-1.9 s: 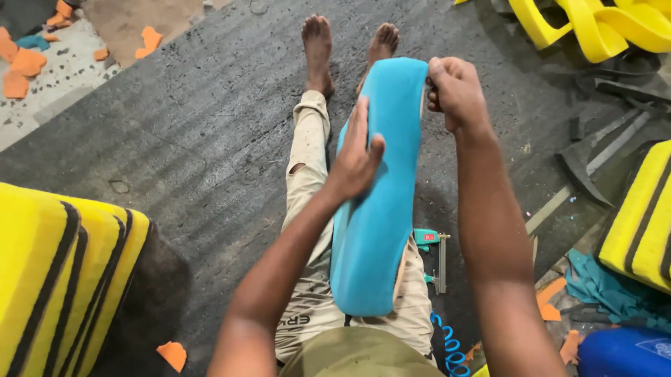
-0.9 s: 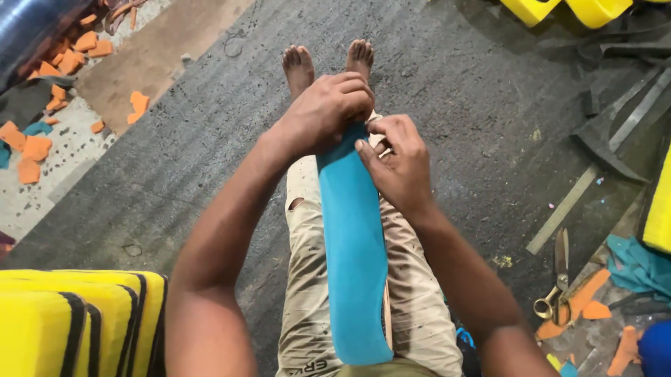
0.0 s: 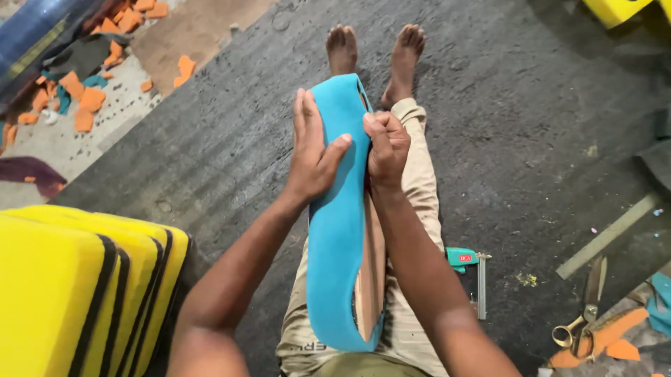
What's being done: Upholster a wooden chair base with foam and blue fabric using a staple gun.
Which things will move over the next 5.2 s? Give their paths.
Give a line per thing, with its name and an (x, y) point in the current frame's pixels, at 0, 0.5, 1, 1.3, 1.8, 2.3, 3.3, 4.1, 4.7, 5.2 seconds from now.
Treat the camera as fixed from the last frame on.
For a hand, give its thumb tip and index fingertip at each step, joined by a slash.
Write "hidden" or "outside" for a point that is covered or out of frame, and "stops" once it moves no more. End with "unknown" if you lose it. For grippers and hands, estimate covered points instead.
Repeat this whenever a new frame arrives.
wooden chair base with blue fabric: (344, 213) (334, 192) (336, 190) (335, 189) (333, 194) (335, 184) (371, 191) (376, 192) (303, 187) (290, 190)
teal pneumatic staple gun: (468, 274) (468, 274) (469, 244) (418, 138) (371, 123) (476, 214) (406, 285) stops
left hand: (343, 136)/(306, 93) (313, 125)/(263, 87) (321, 123)/(273, 84) (322, 126)/(274, 88) (326, 127)/(280, 86) (351, 123)/(291, 83) (365, 299)/(354, 222) (361, 287)/(353, 211) (295, 256)/(252, 209) (287, 252)/(237, 212)
right hand: (367, 119)/(370, 133) (396, 168)/(394, 157) (454, 249)/(473, 249) (410, 160)/(414, 146) (367, 142)/(370, 137) (463, 224)/(485, 214) (397, 272)/(406, 278) (400, 260)/(407, 263) (315, 256)/(316, 266) (393, 242)/(394, 245)

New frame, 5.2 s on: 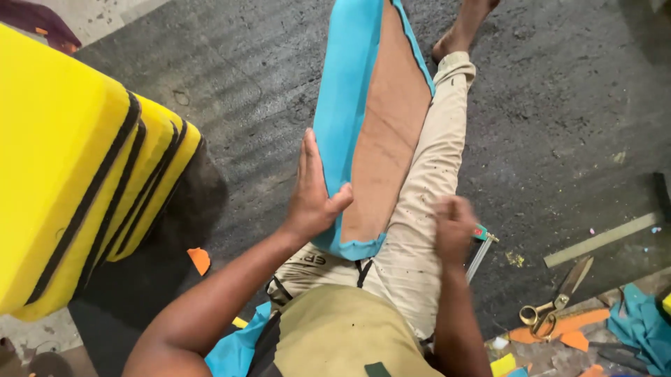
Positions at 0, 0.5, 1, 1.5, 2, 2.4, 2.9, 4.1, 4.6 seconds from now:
wooden chair base with blue fabric: (369, 120) (382, 126) (380, 128) (381, 129) (415, 129) (410, 120) (389, 124) (381, 127) (375, 120)
teal pneumatic staple gun: (479, 244) (491, 236) (414, 198) (484, 205) (481, 226) (481, 226) (481, 226) (496, 180) (413, 163)
left hand: (349, 185)/(306, 130) (366, 189)/(321, 143) (364, 190)/(326, 141) (368, 189)/(327, 140) (363, 181)/(351, 128) (365, 179)/(366, 120) (385, 151)/(352, 96) (370, 152)/(327, 99) (366, 147)/(324, 93)
right hand: (441, 201)/(439, 204) (473, 237)/(485, 238) (405, 227)/(409, 200) (469, 230)/(484, 205) (457, 182)/(458, 173) (424, 150)/(425, 155) (398, 149)/(396, 163) (469, 194)/(480, 179) (410, 181)/(411, 164)

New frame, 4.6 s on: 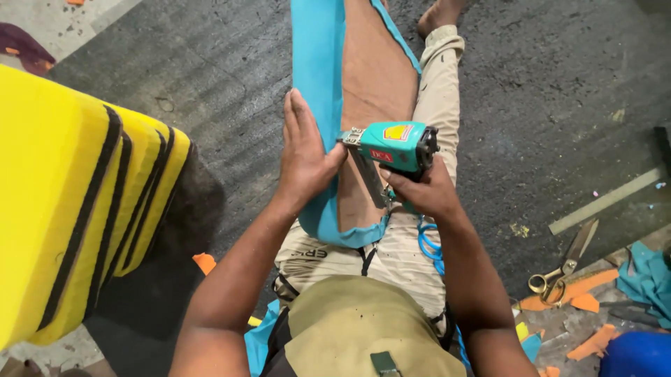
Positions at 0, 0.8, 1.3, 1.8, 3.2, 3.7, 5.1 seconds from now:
wooden chair base with blue fabric: (348, 110) (390, 114) (400, 110) (415, 115) (391, 105) (414, 113) (459, 124)
teal pneumatic staple gun: (390, 154) (473, 214) (490, 220) stops
left hand: (342, 139)/(291, 86) (353, 127)/(361, 90) (348, 124)/(364, 89) (394, 50)/(413, 30) (378, 148)/(338, 77) (380, 167)/(371, 80) (428, 193)/(435, 86)
right hand: (391, 172)/(391, 154) (466, 197)/(479, 186) outside (460, 97)/(446, 80) (402, 157)/(403, 134) (429, 131)/(437, 137) (492, 150)/(502, 157)

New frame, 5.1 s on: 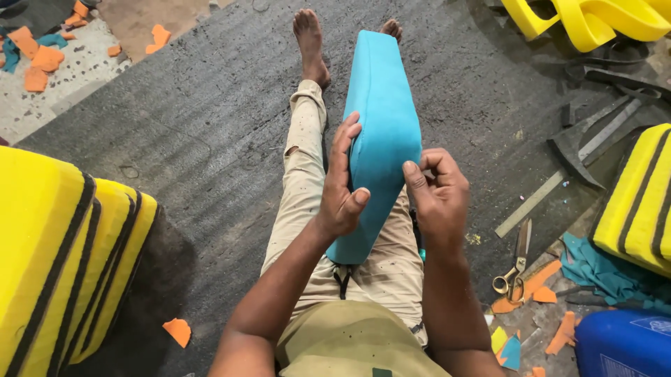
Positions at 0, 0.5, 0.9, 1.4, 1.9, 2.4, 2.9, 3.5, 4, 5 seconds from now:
wooden chair base with blue fabric: (377, 147) (378, 148) (376, 151) (371, 159) (362, 162) (368, 153) (373, 158) (380, 159) (387, 156) (381, 143)
left hand: (365, 193)/(355, 124) (365, 193)/(354, 124) (362, 192)/(349, 124) (394, 146)/(412, 125) (409, 149)/(397, 142) (375, 177)/(345, 118) (382, 167)/(368, 130) (379, 160)/(378, 141) (377, 156)/(378, 144) (352, 148)/(341, 109)
right hand: (407, 164)/(415, 168) (406, 165)/(411, 170) (404, 161)/(410, 167) (405, 160)/(424, 146) (397, 165)/(395, 156) (386, 152)/(386, 157) (389, 150)/(386, 158) (378, 148)/(375, 153) (374, 159)/(374, 144) (379, 162)/(380, 155)

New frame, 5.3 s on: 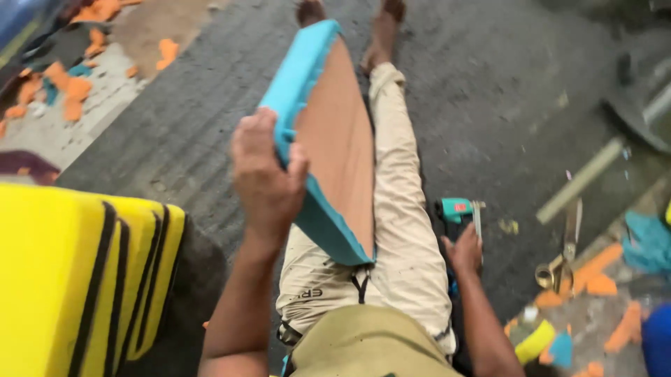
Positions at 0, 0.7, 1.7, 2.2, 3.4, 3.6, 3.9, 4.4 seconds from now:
wooden chair base with blue fabric: (323, 145) (318, 143) (311, 144) (310, 146) (324, 100) (327, 109) (328, 133) (316, 147)
teal pneumatic staple gun: (460, 222) (363, 152) (382, 152) (355, 152) (444, 232) stops
left hand: (293, 146)/(266, 110) (299, 146)/(271, 110) (307, 170)/(304, 151) (308, 169)/(302, 160) (280, 119)/(312, 107) (276, 142)/(309, 131) (263, 176)/(300, 154) (263, 216)/(278, 149)
right hand: (444, 238)/(474, 221) (363, 157)/(365, 135) (381, 175)/(386, 140) (367, 181)/(362, 152) (345, 141)/(347, 117) (341, 145)/(341, 115) (345, 178)/(338, 155) (338, 213)/(349, 216)

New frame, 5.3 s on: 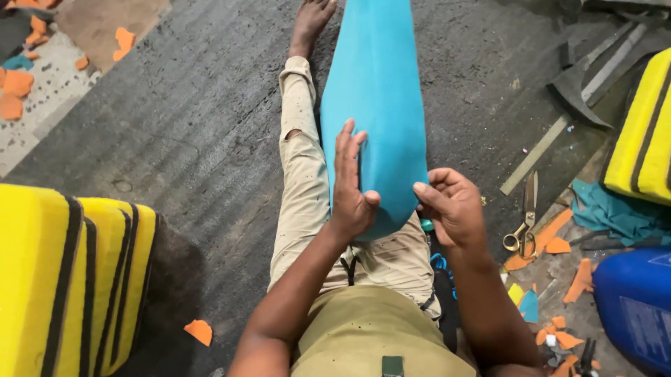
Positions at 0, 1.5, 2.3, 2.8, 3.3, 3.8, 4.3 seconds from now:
wooden chair base with blue fabric: (374, 117) (278, 130) (287, 131) (289, 126) (310, 123) (308, 119) (307, 114)
teal pneumatic staple gun: (427, 223) (427, 223) (332, 179) (434, 145) (430, 188) stops
left hand: (377, 195)/(361, 132) (286, 184)/(225, 155) (285, 187)/(225, 159) (325, 218)/(232, 186) (328, 176)/(256, 131) (299, 157)/(246, 102) (302, 139)/(246, 99)
right hand: (422, 185)/(426, 177) (419, 208)/(425, 212) (340, 201)/(332, 178) (422, 162)/(429, 153) (347, 156)/(341, 142) (306, 139)/(310, 149) (336, 148)/(337, 154)

